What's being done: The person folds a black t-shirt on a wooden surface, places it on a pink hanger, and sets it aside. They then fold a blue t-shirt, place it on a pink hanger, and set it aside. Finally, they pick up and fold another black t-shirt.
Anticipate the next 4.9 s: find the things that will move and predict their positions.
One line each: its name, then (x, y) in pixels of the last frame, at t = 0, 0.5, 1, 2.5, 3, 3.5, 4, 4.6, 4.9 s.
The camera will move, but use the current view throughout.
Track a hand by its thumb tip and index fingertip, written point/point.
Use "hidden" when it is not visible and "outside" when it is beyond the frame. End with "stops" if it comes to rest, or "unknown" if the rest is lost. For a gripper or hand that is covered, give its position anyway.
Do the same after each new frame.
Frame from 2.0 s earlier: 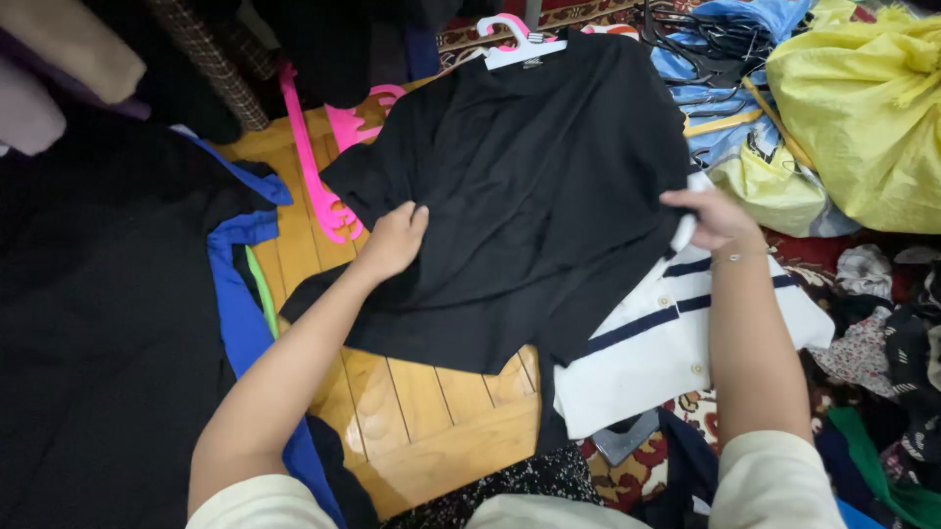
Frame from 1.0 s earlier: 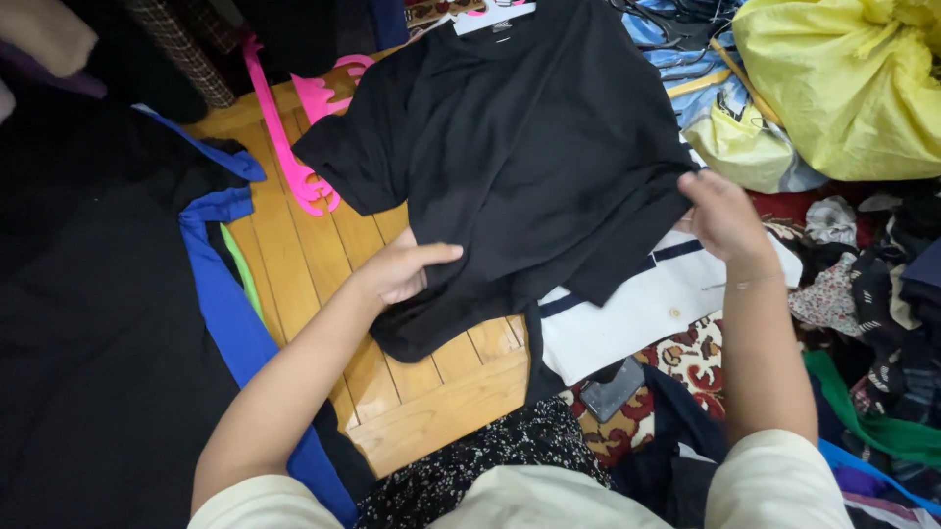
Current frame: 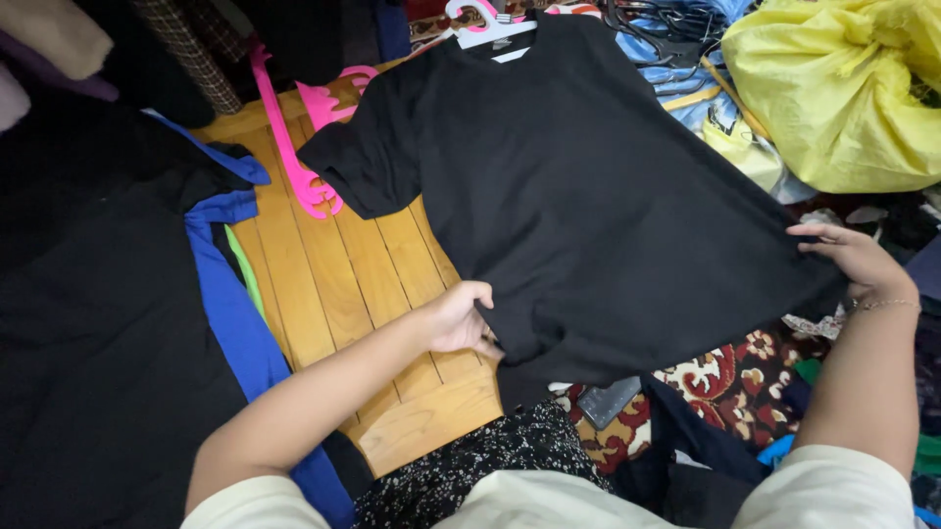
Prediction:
black t-shirt on white hanger: (573, 206) (563, 209) (555, 215) (550, 187) (549, 184) (562, 193) stops
left hand: (488, 309)/(511, 316) (488, 324)/(472, 363) (391, 222)/(392, 187) (464, 184)/(461, 138) (354, 119)/(348, 105) (346, 134)/(322, 136) (312, 90)/(297, 73) (488, 115)/(483, 65) (478, 142)/(461, 119)
right hand: (806, 246)/(789, 229) (786, 238)/(777, 232) (560, 121)/(555, 104) (516, 42)/(521, 48) (511, 56)/(524, 52) (508, 124)/(524, 99) (506, 123)/(521, 96) (510, 128)/(522, 100) (512, 129)/(523, 100)

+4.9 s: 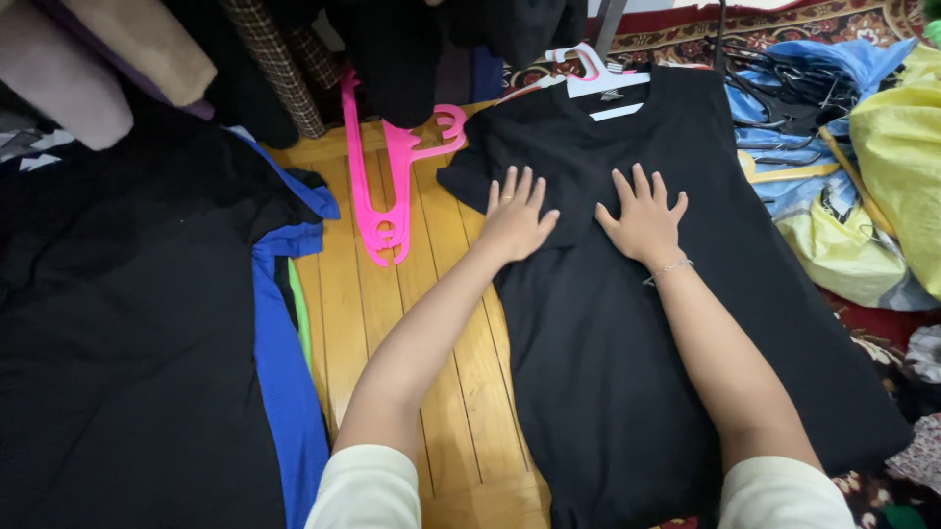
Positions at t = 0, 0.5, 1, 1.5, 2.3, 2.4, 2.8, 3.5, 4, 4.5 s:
black t-shirt on white hanger: (640, 287) (641, 291) (640, 276) (650, 280) (654, 281) (654, 282) (654, 276) (658, 270) stops
left hand: (557, 214)/(541, 183) (470, 200)/(458, 181) (441, 214)/(434, 211) (408, 204)/(426, 193) (402, 202)/(414, 194) (403, 198)/(414, 191) (404, 200)/(414, 193) (536, 152)/(544, 116) (539, 202)/(534, 153) (559, 211)/(534, 167)
right hand: (597, 206)/(615, 174) (576, 202)/(572, 185) (487, 244)/(498, 192) (545, 219)/(522, 201) (525, 225)/(517, 202) (512, 220)/(509, 193) (503, 221)/(494, 198) (521, 209)/(539, 231) (563, 198)/(572, 190) (595, 171)/(608, 147)

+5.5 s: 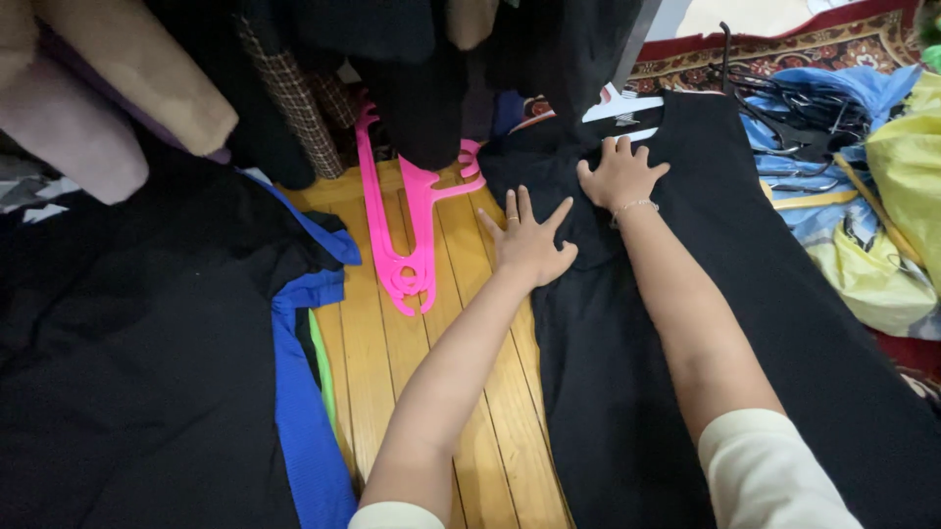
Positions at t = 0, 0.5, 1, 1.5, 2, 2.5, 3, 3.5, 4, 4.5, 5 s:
black t-shirt on white hanger: (706, 309) (678, 324) (678, 324) (670, 319) (718, 344) (665, 300) (692, 328) stops
left hand: (568, 245)/(566, 202) (565, 238)/(561, 195) (612, 364)/(604, 312) outside outside outside (701, 487)/(709, 419) (713, 519)/(732, 452) (665, 455)/(686, 450) (364, 337)/(359, 307) (184, 360)/(132, 339)
right hand: (585, 165)/(606, 151) (608, 174)/(622, 158) (768, 284)/(790, 261) (914, 410)/(891, 402) outside outside (702, 374)/(700, 328) (836, 325)/(846, 295) (663, 329)/(665, 290) (410, 342)/(401, 295) (220, 362)/(211, 312)

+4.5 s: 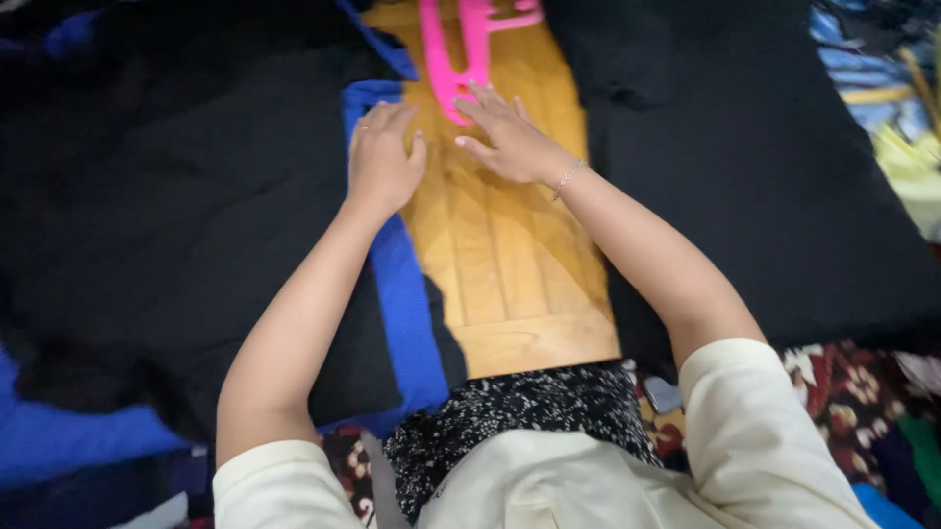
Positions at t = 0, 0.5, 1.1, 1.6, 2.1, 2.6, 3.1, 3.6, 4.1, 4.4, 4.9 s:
black t-shirt with striped tag: (191, 206) (191, 206) (191, 206) (191, 206) (190, 193) (199, 201) (186, 211) (203, 235) (220, 272) (196, 262) (251, 273)
left hand: (418, 136)/(415, 107) (257, 149)/(212, 126) (182, 82)/(146, 63) (106, 68)/(70, 38) (137, 90)/(126, 79) (143, 106)/(108, 80) (94, 99)/(75, 71) (117, 155)/(98, 123) (135, 181)/(118, 163) (132, 173)/(129, 172) (250, 175)/(234, 151)
right hand: (459, 141)/(453, 103) (291, 145)/(282, 102) (226, 78)/(237, 31) outside outside (247, 21)/(247, 9) (251, 26)/outside (262, 72)/(249, 60) (307, 100)/(276, 82) (342, 126)/(321, 115) (412, 144)/(392, 133)

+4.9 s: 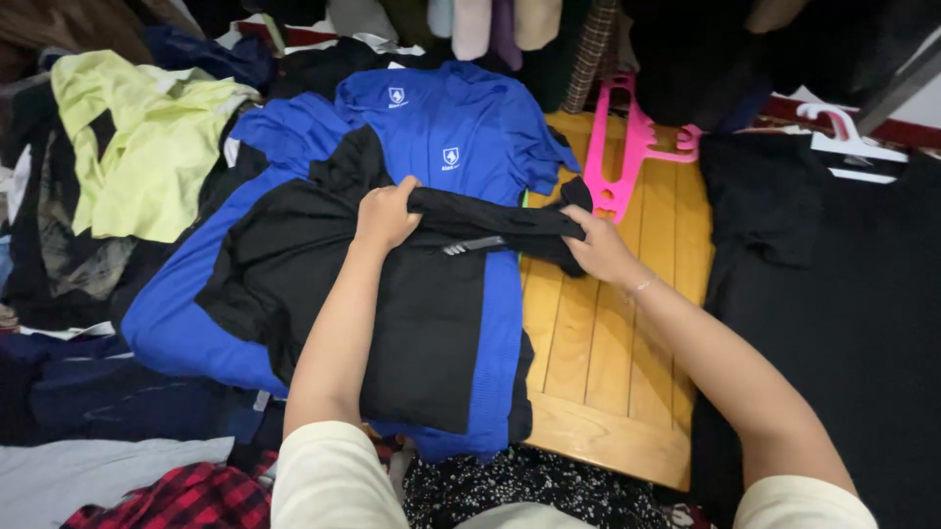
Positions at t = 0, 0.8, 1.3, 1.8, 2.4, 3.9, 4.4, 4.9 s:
black t-shirt with striped tag: (404, 287) (525, 264) (566, 301) (593, 271) (580, 291) (597, 276) (586, 283) (629, 219)
left hand: (418, 211)/(415, 190) (538, 194)/(543, 182) (542, 191)/(541, 192) (539, 138)/(519, 94) (482, 167)/(485, 157) (476, 139)/(465, 161) (496, 196)/(502, 168) (505, 88)/(518, 80)
right hand: (558, 233)/(547, 219) (770, 255)/(753, 234) (789, 278)/(779, 271) (828, 203)/(856, 188) (840, 259)/(837, 269) (859, 220)/(864, 232) (790, 266)/(789, 251) (916, 168)/(916, 152)

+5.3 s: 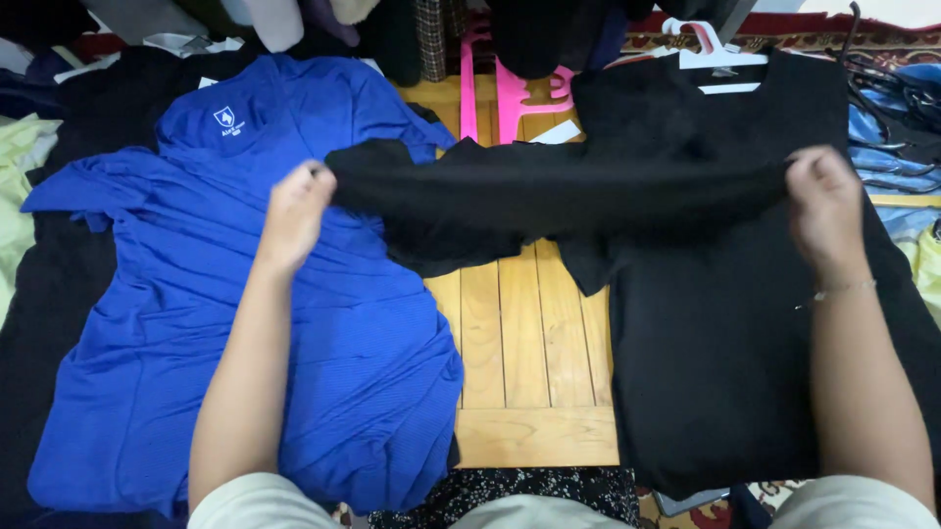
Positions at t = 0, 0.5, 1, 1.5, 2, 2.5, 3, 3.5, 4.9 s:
black t-shirt with striped tag: (529, 206) (537, 284) (529, 294) stops
pink plastic hanger: (494, 100) (494, 100) (494, 100) (494, 100) (429, 67) (438, 63) (434, 64) (457, 63) (578, 135)
left hand: (327, 176)/(332, 186) (364, 322)/(371, 319) (482, 197)/(484, 206) (470, 178)/(457, 142) (472, 184)/(462, 144) (470, 187)/(460, 147) (473, 191)/(467, 148) (471, 191)/(466, 147) (464, 206)/(473, 216)
right hand: (792, 160)/(794, 167) (738, 301)/(735, 319) (591, 235)/(581, 227) (486, 199)/(491, 148) (484, 219)/(492, 163) (491, 195)/(495, 154) (485, 204)/(496, 164) (569, 137)/(566, 125) (645, 195)/(670, 135)

